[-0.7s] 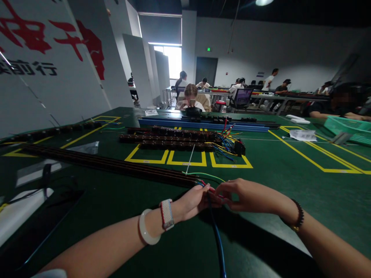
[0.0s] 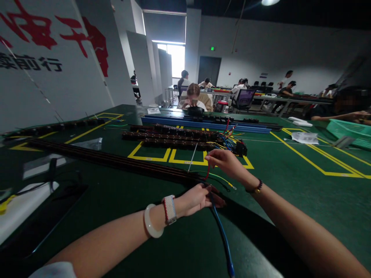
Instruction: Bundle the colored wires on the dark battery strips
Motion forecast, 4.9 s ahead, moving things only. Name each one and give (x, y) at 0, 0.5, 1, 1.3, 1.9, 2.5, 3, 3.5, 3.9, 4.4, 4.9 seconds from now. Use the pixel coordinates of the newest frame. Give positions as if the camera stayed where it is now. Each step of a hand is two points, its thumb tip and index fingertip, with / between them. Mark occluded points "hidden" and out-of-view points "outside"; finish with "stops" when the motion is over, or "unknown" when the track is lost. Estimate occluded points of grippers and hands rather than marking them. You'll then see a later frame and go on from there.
long dark battery strip bundle with colored wires: (125, 164) (120, 163) (119, 164) (119, 162) (116, 162) (115, 163) (114, 163) (119, 162) (114, 160) (118, 158) (122, 157)
left hand: (215, 187)/(217, 191) (214, 187)/(215, 193) (210, 190)/(206, 203) (210, 194)/(201, 203) (206, 198)/(203, 206) (209, 198)/(205, 205) (210, 198)/(205, 204) (209, 198)/(207, 203) (207, 198)/(208, 202) (213, 182)/(216, 187) (211, 180)/(213, 184)
right hand: (204, 159)/(206, 163) (205, 159)/(204, 159) (226, 183)/(222, 180) (226, 182)/(222, 179) (210, 183)/(203, 179) (213, 188)/(212, 188) (212, 191)/(210, 189) (207, 191)/(210, 193) (208, 205)/(203, 200) (216, 195)/(206, 183) (224, 193)/(217, 192)

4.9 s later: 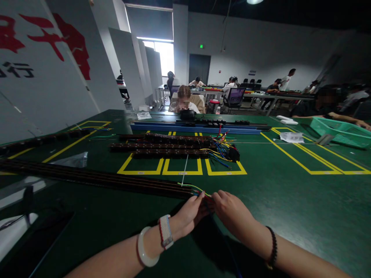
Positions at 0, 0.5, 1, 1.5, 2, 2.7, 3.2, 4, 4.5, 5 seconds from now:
left hand: (206, 194)/(209, 197) (203, 191)/(206, 200) (204, 192)/(206, 197) (208, 201)/(212, 204) (210, 199)/(210, 203) (202, 199)/(196, 208) (202, 203)/(203, 204) (204, 206)/(201, 209) (203, 204)/(202, 203) (206, 199)/(209, 203)
right hand: (220, 206)/(213, 204) (211, 171)/(212, 173) (215, 223)/(205, 206) (190, 171)/(193, 175) (196, 179)/(193, 173) (213, 197)/(209, 195) (195, 194)/(188, 194) (209, 191)/(209, 179) (203, 196)/(207, 206) (204, 201)/(206, 210)

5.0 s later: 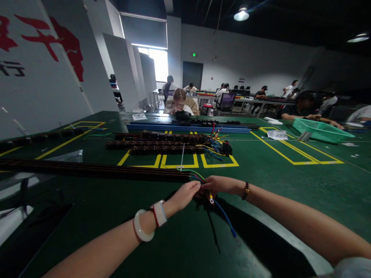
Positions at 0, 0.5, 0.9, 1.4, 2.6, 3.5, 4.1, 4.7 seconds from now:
left hand: (202, 184)/(206, 189) (205, 179)/(208, 182) (206, 180)/(207, 181) (206, 178)/(206, 181) (202, 176)/(207, 179) unknown
right hand: (201, 188)/(202, 196) (206, 191)/(205, 188) (209, 187)/(206, 181) (206, 191)/(205, 185) (215, 182)/(209, 175) (174, 172)/(178, 171) (210, 170)/(210, 172) (209, 173)/(208, 173)

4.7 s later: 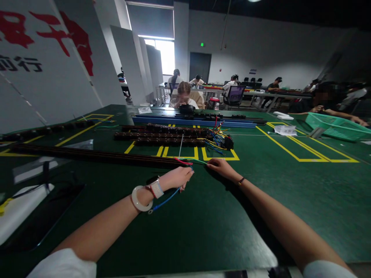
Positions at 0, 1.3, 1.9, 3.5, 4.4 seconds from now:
long dark battery strip bundle with colored wires: (115, 157) (120, 160) (115, 157) (158, 144) (152, 146)
left hand: (195, 173)/(191, 180) (141, 167)/(143, 155) (136, 165)/(139, 152) (175, 150)/(177, 139) (151, 150)/(156, 140)
right hand: (207, 165)/(206, 166) (182, 174)/(185, 156) (178, 170)/(181, 159) (218, 151)/(220, 145) (175, 129)/(179, 129)

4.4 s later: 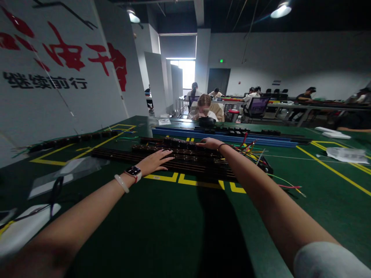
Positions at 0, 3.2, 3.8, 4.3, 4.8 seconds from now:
left hand: (168, 169)/(174, 158) (170, 170)/(175, 158) (171, 170)/(176, 158) (172, 172)/(174, 155) (177, 171)/(174, 156)

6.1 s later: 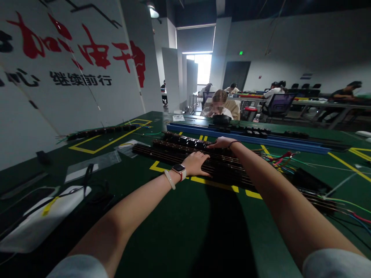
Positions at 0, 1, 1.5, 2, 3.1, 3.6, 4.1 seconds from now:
long dark battery strip bundle with colored wires: (206, 168) (228, 179) (229, 179) (227, 180) (264, 202) outside outside
stack of dark battery strips with black connectors and wires: (213, 154) (236, 166) (237, 164) (237, 164) (278, 184) (351, 211) outside
small clear plastic bag: (130, 148) (130, 148) (129, 155) (128, 161) (124, 162) stops
left hand: (212, 178)/(210, 159) (162, 161)/(157, 157) unknown
right hand: (207, 148)/(216, 148) (227, 157)/(235, 161) (226, 158)/(234, 162) (226, 158)/(235, 162) (257, 170)/(270, 175) unknown

